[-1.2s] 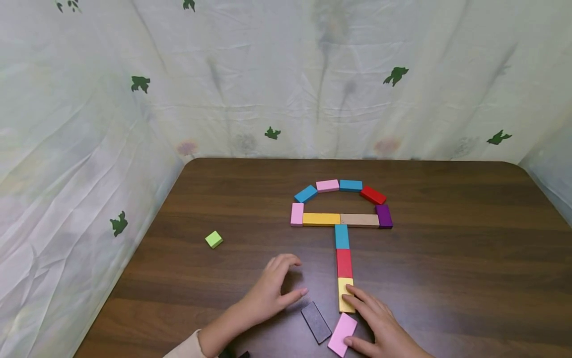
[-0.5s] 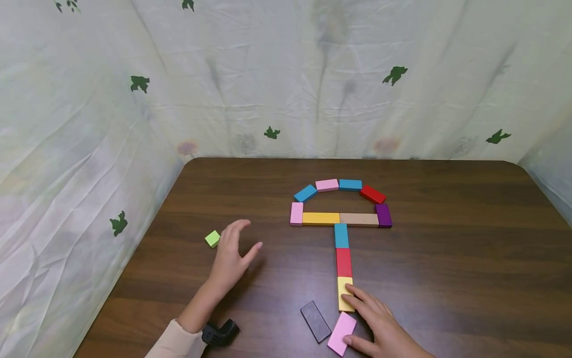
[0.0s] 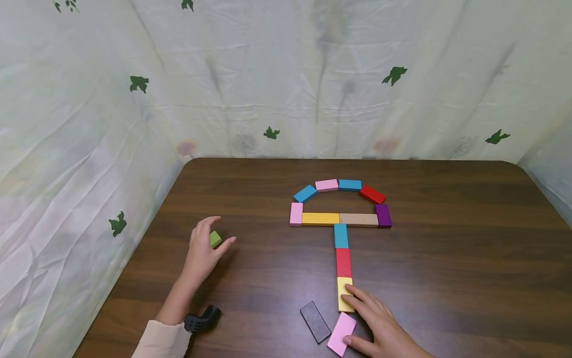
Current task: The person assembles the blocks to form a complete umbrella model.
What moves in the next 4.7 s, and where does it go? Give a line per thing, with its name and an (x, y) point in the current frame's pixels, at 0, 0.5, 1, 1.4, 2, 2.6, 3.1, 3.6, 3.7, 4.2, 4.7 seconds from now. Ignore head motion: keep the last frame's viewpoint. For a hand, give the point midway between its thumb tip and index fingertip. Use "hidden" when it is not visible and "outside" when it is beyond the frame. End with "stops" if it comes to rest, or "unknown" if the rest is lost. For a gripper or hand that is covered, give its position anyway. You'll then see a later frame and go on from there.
small lime green block: (214, 239) (214, 239) (213, 239) (224, 236) (249, 243) (277, 263) (288, 274) (293, 280) (293, 280) (297, 284) (302, 288)
left hand: (219, 229) (208, 234) (207, 239) (218, 237) (243, 244) (271, 264) (283, 276) (288, 281) (289, 281) (294, 283) (298, 287)

